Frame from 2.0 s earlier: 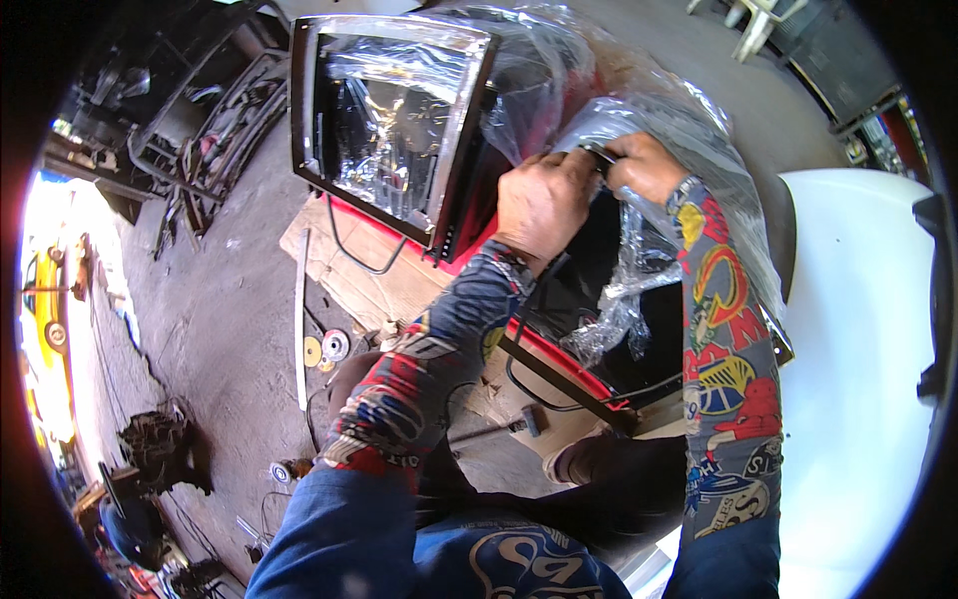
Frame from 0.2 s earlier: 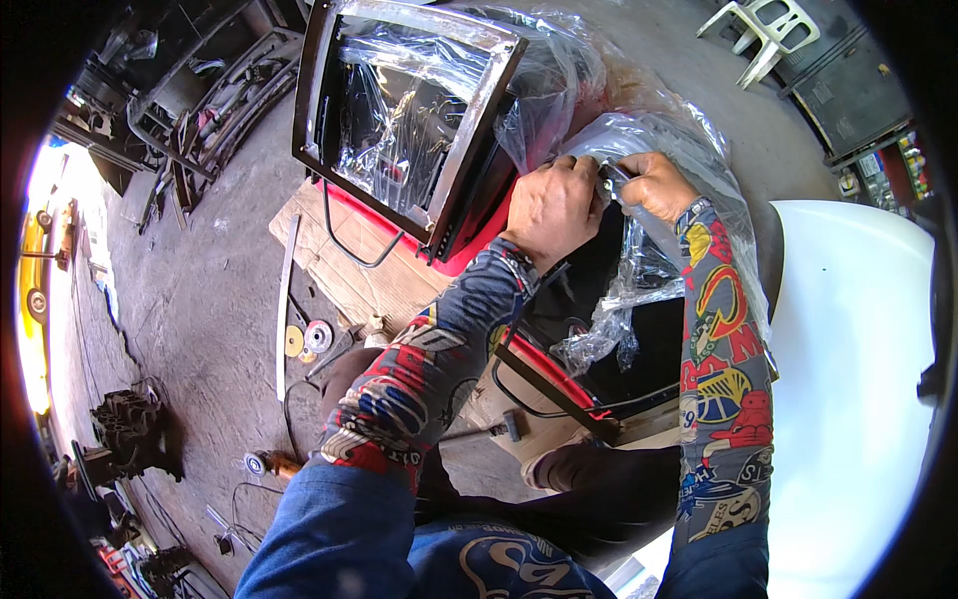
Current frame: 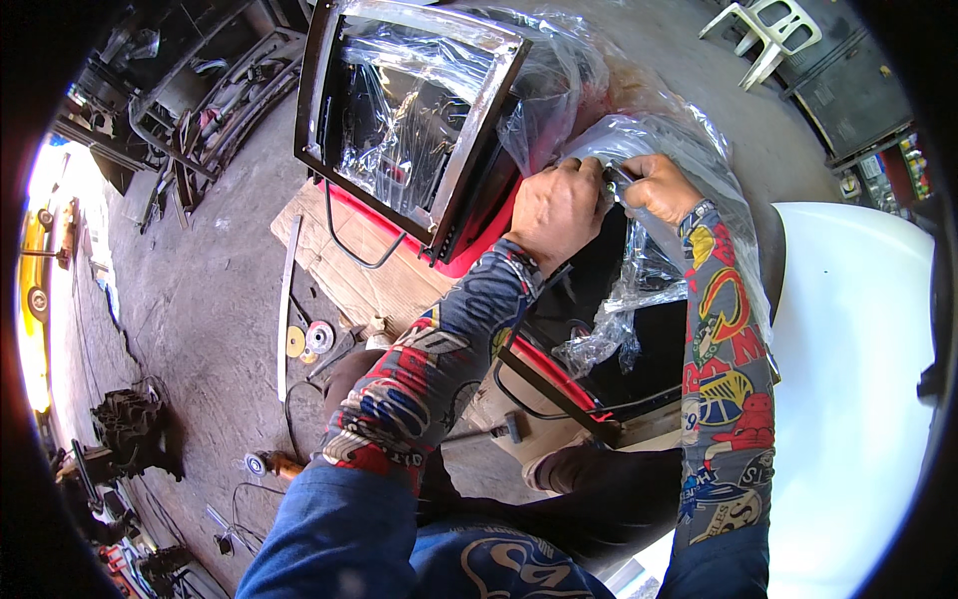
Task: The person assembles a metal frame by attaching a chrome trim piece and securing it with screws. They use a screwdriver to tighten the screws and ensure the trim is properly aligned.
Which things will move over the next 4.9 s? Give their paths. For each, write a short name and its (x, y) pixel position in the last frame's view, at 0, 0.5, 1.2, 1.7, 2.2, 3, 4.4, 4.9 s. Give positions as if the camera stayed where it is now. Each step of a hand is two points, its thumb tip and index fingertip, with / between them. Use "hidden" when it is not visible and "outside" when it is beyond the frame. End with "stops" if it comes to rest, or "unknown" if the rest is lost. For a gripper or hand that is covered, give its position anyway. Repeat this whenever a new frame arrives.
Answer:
rectangular steel seat frame: (633, 308) (633, 309) (633, 309) (635, 308) (637, 308) (634, 307) (592, 332) (592, 332)
left hand: (610, 201)/(591, 176) (609, 199)/(593, 174) (610, 198)/(591, 174) (611, 195)/(590, 174) (606, 196)/(590, 170) (608, 195)/(606, 192) (305, 209)/(315, 179) (168, 306)/(180, 290)
right hand: (630, 199)/(613, 188) (628, 197)/(616, 190) (627, 196)/(618, 190) (628, 198)/(614, 189) (627, 198)/(614, 189) (633, 203)/(618, 192) (657, 301)/(656, 260) (643, 373)/(640, 372)

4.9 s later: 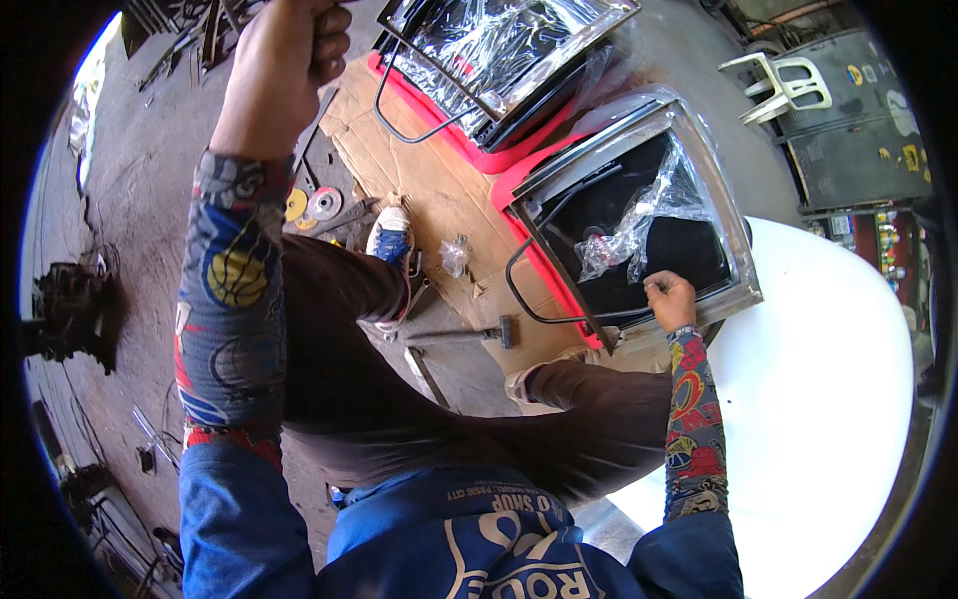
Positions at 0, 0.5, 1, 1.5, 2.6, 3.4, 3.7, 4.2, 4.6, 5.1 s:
small sledge hammer: (467, 334) (467, 334) (467, 334) (467, 334) (467, 334) (516, 287) (500, 295) (483, 285) (518, 287) (489, 283)
left hand: outside (428, 71)/(436, 68) (529, 218)/(527, 223) (529, 221)/(530, 214) (451, 352)/(451, 331) (490, 323)/(487, 324) (494, 320)/(482, 335) (498, 305)/(491, 318) (523, 313)/(514, 329) (489, 305)/(478, 320)
right hand: (651, 283)/(647, 282) (549, 263)/(563, 252) (552, 273)/(554, 259) (556, 278)/(553, 258) (546, 300)/(565, 282) (542, 289)/(547, 282) (546, 286)/(552, 280) (544, 308)/(580, 287) (540, 307)/(570, 294) (536, 300)/(546, 298)

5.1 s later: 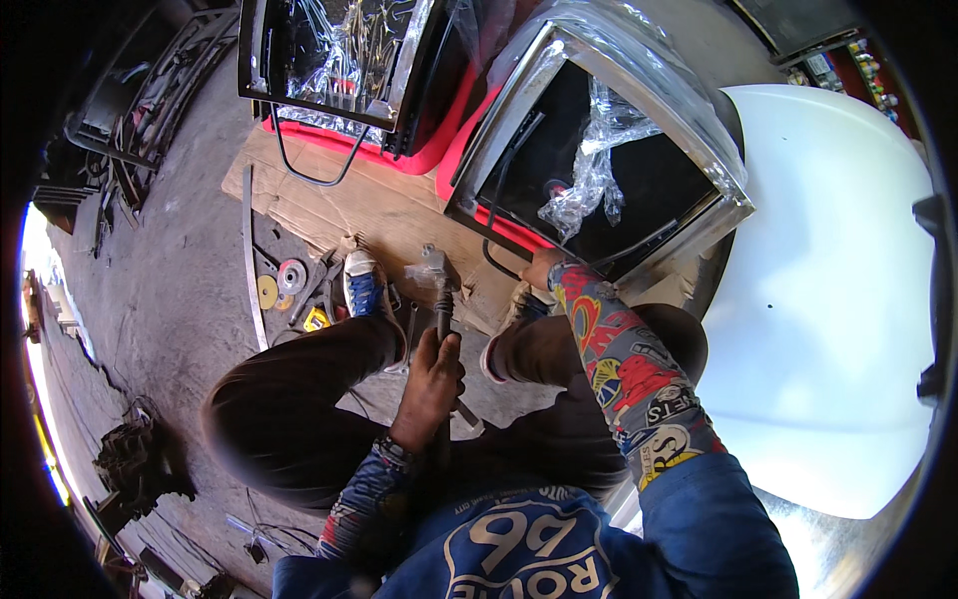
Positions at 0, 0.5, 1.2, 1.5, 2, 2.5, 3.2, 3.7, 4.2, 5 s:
small sledge hammer: (445, 314) (444, 314) (489, 256) (478, 283) (451, 319) (451, 322) (450, 358) stops
rectangular steel seat frame: (596, 162) (595, 162) (591, 172) (593, 171) (594, 173) (594, 173) (587, 175) (579, 185) (555, 182) (564, 190)
left hand: (455, 335)/(454, 349) (456, 332)/(452, 344) (495, 279)/(486, 279) (485, 311)/(481, 311) (464, 339)/(458, 335) (480, 324)/(477, 318) (219, 313)/(221, 282) (444, 272)/(448, 276) (456, 279)/(443, 283) (454, 215)/(458, 211)
right hand: (527, 276)/(538, 267) (518, 263)/(531, 261) (525, 269)/(526, 267) (518, 270)/(530, 262) (495, 366)/(506, 353) (600, 319)/(586, 322) (582, 292)/(576, 284) (534, 280)/(532, 281) (478, 225)/(480, 223) (480, 223)/(482, 217)

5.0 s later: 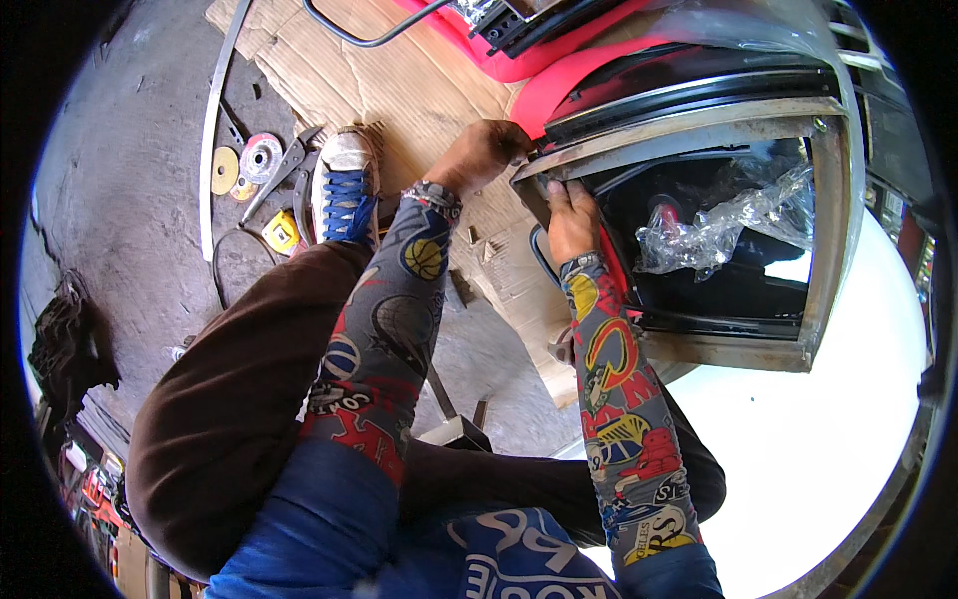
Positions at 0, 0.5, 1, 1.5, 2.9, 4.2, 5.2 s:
left hand: (520, 154)/(527, 150) (529, 158)/(540, 155) (532, 164)/(548, 154) (534, 165)/(547, 163) (528, 146)/(552, 153) (533, 140)/(551, 152) (544, 135)/(551, 153)
right hand: (551, 182)/(552, 170) (552, 184)/(551, 168) (550, 180)/(555, 166) (549, 178)/(549, 166) (546, 174)/(552, 162) (549, 176)/(554, 174) (532, 170)/(543, 151)

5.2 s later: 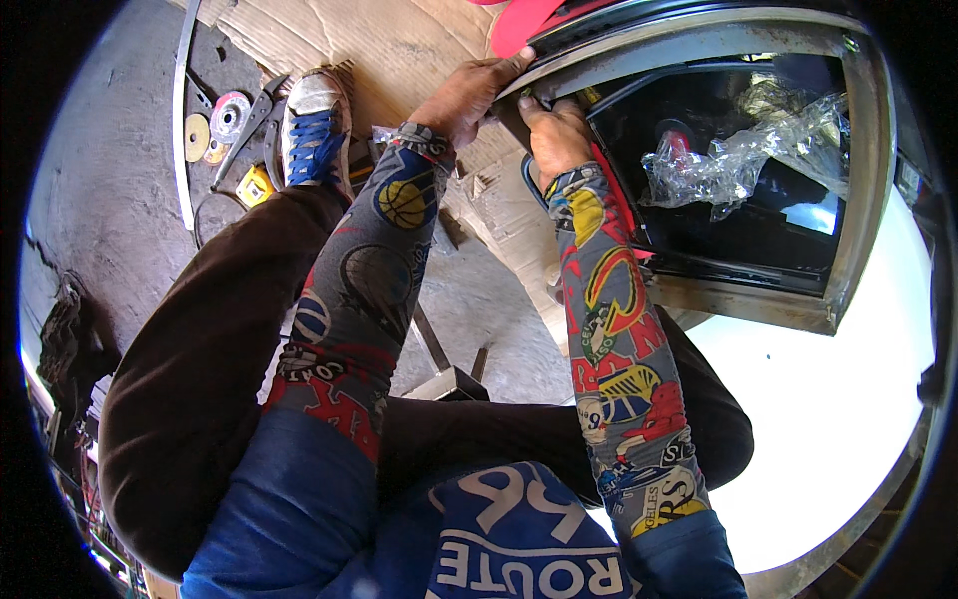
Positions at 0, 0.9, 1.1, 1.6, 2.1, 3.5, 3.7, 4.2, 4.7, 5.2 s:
rectangular steel seat frame: (704, 168) (688, 159) (692, 146) (684, 146) stops
small metal nut: hidden (458, 105) (471, 115) (480, 117) (490, 111) hidden hidden hidden hidden hidden
left hand: (528, 54)/(539, 76) (440, 107)/(444, 92) (463, 115)/(468, 116) (475, 114)/(484, 111) (475, 101)/(491, 109) (487, 107)/(490, 109) (505, 135)/(495, 107) (498, 120)/(485, 113) (501, 120)/(492, 104) (498, 123)/(501, 92)
right hand: (518, 93)/(532, 74) (494, 94)/(491, 87) (476, 91)/(491, 93) (470, 97)/(458, 101) (484, 90)/(464, 94) (489, 101)/(477, 89) (493, 96)/(472, 98) (476, 101)/(465, 100) (499, 91)/(489, 91) (494, 88)/(483, 91)

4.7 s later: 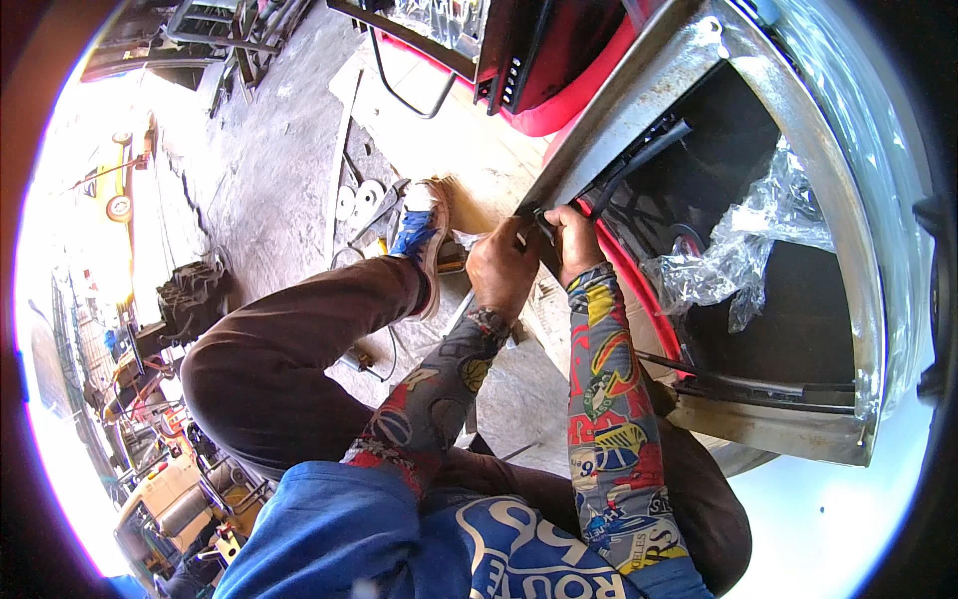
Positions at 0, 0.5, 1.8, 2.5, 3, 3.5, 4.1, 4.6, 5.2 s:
rectangular steel seat frame: (716, 255) (714, 258) (694, 251) (696, 253) (694, 247) (692, 246) (696, 247) stops
right hand: (547, 211)/(540, 211) (542, 208)/(535, 211) (531, 208)/(534, 195) (528, 209)/(534, 193) (532, 206)/(532, 195) (531, 208)/(526, 203) (529, 211)/(526, 209) (520, 231)/(518, 224) (522, 236)/(524, 237)

